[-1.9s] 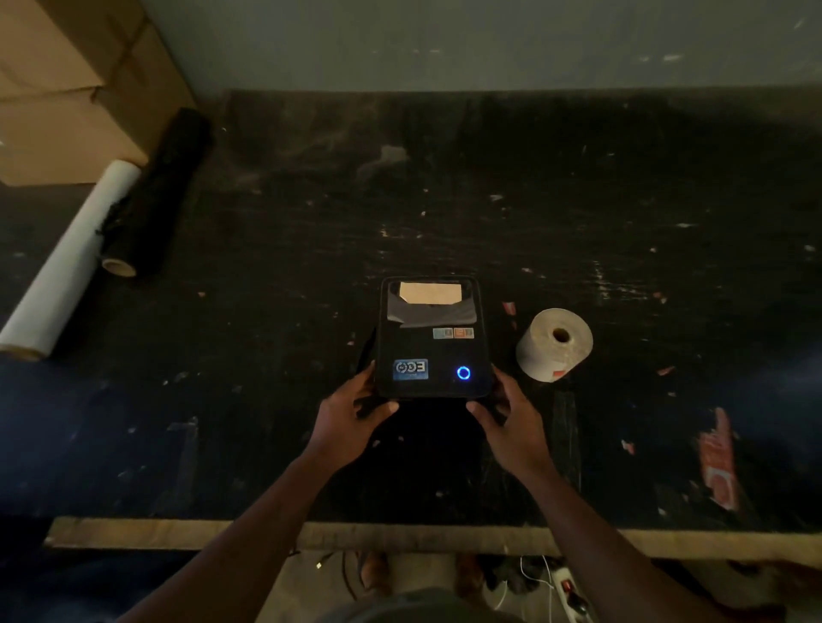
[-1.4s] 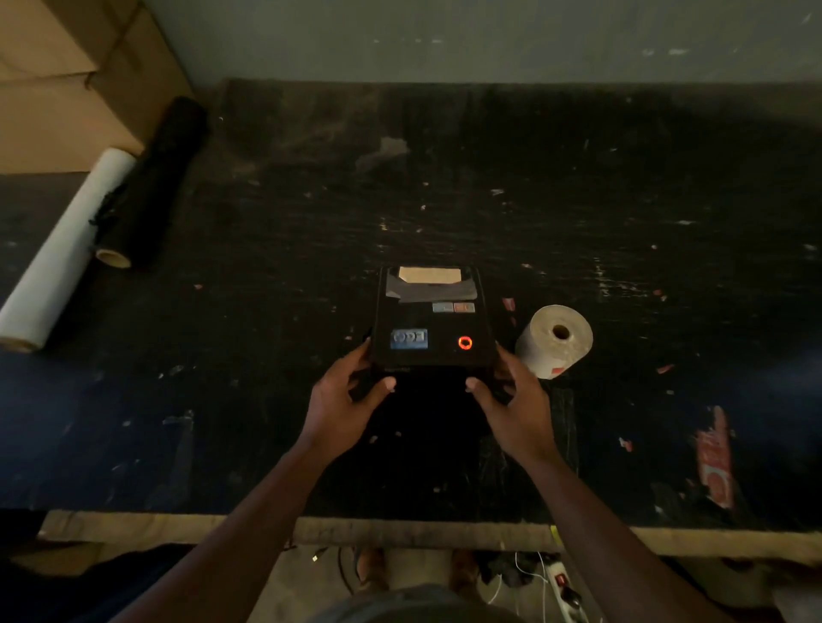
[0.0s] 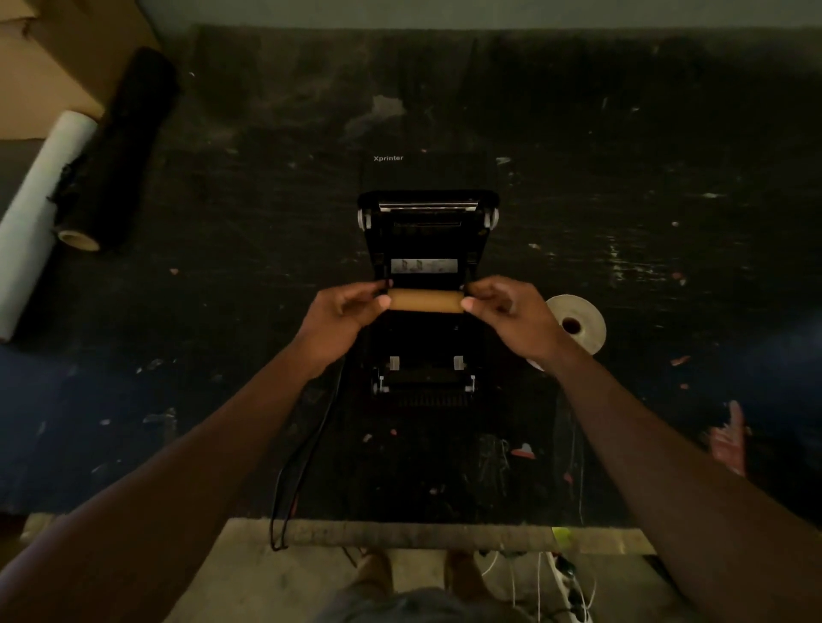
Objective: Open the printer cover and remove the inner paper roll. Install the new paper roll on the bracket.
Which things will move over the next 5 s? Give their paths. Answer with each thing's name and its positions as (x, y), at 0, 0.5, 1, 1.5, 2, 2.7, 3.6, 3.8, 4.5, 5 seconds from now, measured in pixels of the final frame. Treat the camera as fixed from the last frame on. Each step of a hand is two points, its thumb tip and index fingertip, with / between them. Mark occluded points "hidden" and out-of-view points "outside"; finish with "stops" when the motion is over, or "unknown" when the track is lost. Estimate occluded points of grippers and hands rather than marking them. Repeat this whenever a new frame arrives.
white paper roll: (574, 328) (574, 328) (574, 328) (574, 328) (574, 328) (574, 328) (568, 334) (566, 332) (582, 357) (540, 333)
brown cardboard core: (425, 301) (470, 421) (536, 426) (597, 442) (596, 428) (599, 338) stops
black plastic spindle: hidden (507, 422) (566, 429) (531, 418) (543, 405) (554, 440) (529, 435) (525, 429) stops
black plastic roll guide: (465, 297) (541, 422) (582, 418) hidden hidden hidden hidden hidden hidden hidden
black plastic roll guide: (387, 295) (427, 407) (495, 412) (535, 423) (539, 371) hidden hidden hidden hidden hidden
small red tape piece: (566, 366) (566, 366) (566, 366) (566, 366) (566, 366) (566, 366) hidden hidden (581, 360) (586, 389)
left hand: (385, 301)/(390, 282) (433, 416)/(430, 408) (503, 414)/(496, 406) (542, 421)/(533, 411) (540, 386)/(529, 373) (563, 384)/(556, 355) (582, 368)/(565, 331) (578, 366)/(564, 331) (602, 346)/(562, 345) (532, 320)/(518, 334)
right hand: (464, 306)/(464, 295) (542, 420)/(543, 416) (588, 415)/(588, 409) (633, 459)/(624, 442) (614, 456)/(626, 445) (592, 473)/(597, 458) (565, 459)/(572, 440) (564, 451)/(581, 433) (608, 376)/(609, 366) (596, 396)/(609, 400)

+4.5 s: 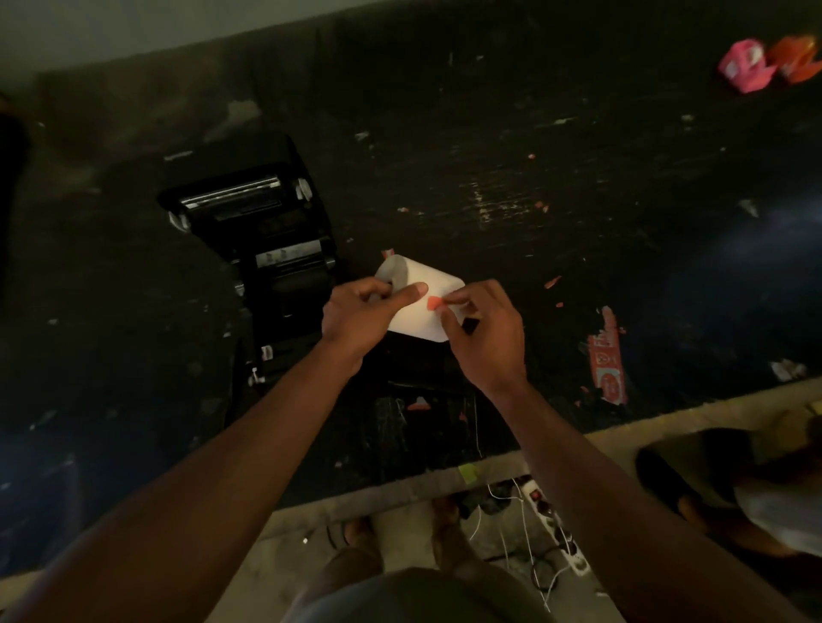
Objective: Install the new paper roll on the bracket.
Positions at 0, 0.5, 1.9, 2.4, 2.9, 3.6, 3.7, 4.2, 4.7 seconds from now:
white paper roll: (419, 299) (361, 285) (329, 337) (337, 349) (354, 355) (337, 363) (336, 362) (338, 360) (360, 360)
black plastic spindle: (430, 385) (430, 385) (414, 389) (436, 315) (412, 337) (388, 348) (387, 347) hidden hidden
black plastic roll guide: hidden hidden hidden hidden hidden (466, 362) (470, 361) (388, 349) (411, 354)
small red tape piece: (435, 303) (461, 331) hidden hidden hidden hidden hidden hidden hidden
left hand: (423, 283)/(405, 293) (341, 275)/(339, 292) (284, 342)/(295, 336) (292, 357)/(307, 348) (313, 360)/(326, 357) (290, 370)/(303, 360) (289, 369)/(301, 357) (288, 362)/(319, 350) (330, 355)/(328, 363)
right hand: (443, 310)/(444, 301) (461, 334)/(471, 335) (427, 397)/(425, 384) (433, 320)/(462, 280) (409, 343)/(416, 310) (464, 377)/(470, 350) (460, 368)/(469, 345) (386, 364)/(397, 326) (415, 349)/(414, 346)

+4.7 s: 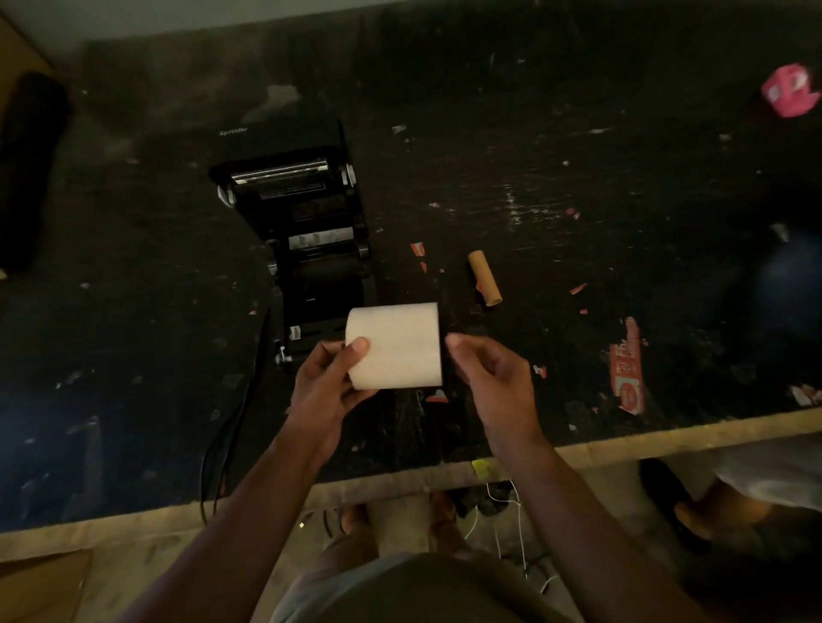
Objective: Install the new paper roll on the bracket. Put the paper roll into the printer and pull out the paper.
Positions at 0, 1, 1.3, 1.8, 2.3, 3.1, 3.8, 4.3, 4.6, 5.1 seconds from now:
white paper roll: (394, 346) (566, 345) (560, 354) (523, 351) (503, 346) (473, 344) (319, 296) (317, 274) stops
black plastic spindle: hidden (557, 333) (548, 343) (506, 340) hidden hidden hidden hidden hidden hidden
black plastic roll guide: (444, 344) hidden hidden hidden hidden hidden (365, 286) (352, 264) stops
black plastic roll guide: hidden hidden (435, 342) (457, 316) (477, 323) (424, 341) (272, 299) (279, 278) stops
left hand: (367, 338)/(361, 345) (449, 358)/(436, 319) (438, 345)/(437, 322) (445, 312)/(448, 293) (472, 352)/(476, 310) (443, 365)/(422, 330) (290, 337)/(270, 291) (293, 304)/(279, 271) stops
right hand: (449, 339)/(448, 336) (614, 359)/(597, 329) (607, 362)/(571, 346) (572, 355)/(535, 340) (538, 349)/(502, 337) (507, 339)/(507, 336) (344, 309)/(359, 278) (333, 282)/(352, 263) stops

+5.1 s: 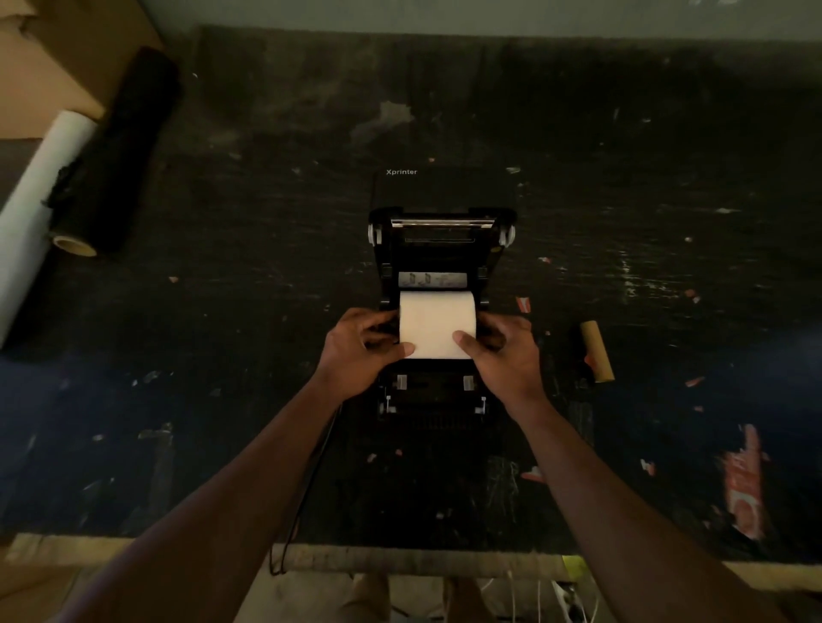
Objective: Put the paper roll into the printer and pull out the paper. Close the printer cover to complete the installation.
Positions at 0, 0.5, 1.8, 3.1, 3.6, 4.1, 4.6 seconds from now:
white paper roll: (438, 324) (438, 324) (437, 332) (437, 335) (438, 338) (438, 342) (437, 464)
left hand: (409, 352)/(394, 313) (412, 349)/(396, 316) (405, 370)/(397, 369) (420, 433)/(430, 404) (408, 424)/(423, 401) (407, 460)/(417, 446) (389, 174)/(370, 159)
right hand: (460, 338)/(477, 319) (458, 337)/(472, 321) (463, 367)/(468, 363) (446, 426)/(446, 414) (469, 418)/(462, 415) (466, 464)/(462, 451) (503, 174)/(516, 164)

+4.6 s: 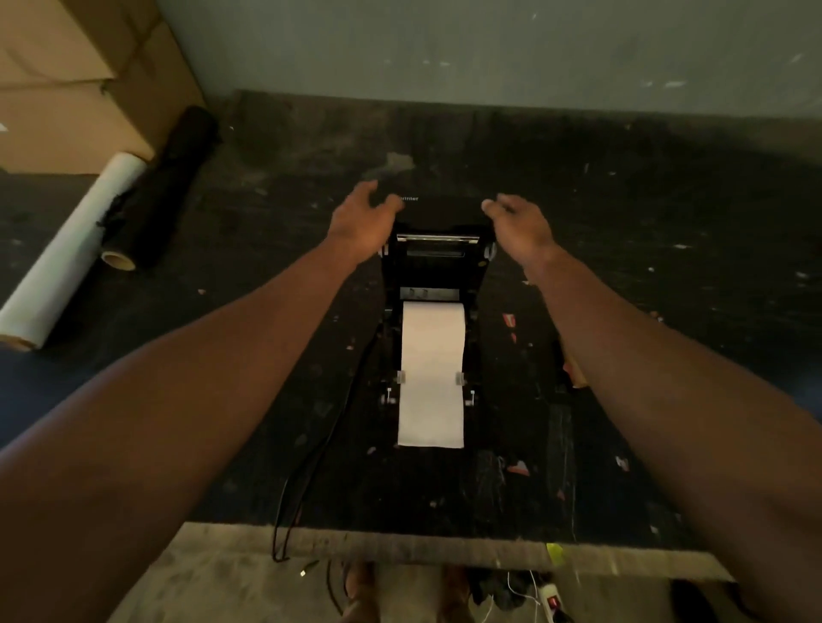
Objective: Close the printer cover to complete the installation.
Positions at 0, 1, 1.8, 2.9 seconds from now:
black printer cover: (438, 231) (434, 345) stops
left hand: (397, 198)/(381, 188) (385, 406)/(369, 368) stops
right hand: (485, 201)/(496, 196) (480, 402)/(494, 377) (479, 400)/(490, 383) (476, 406)/(488, 391)

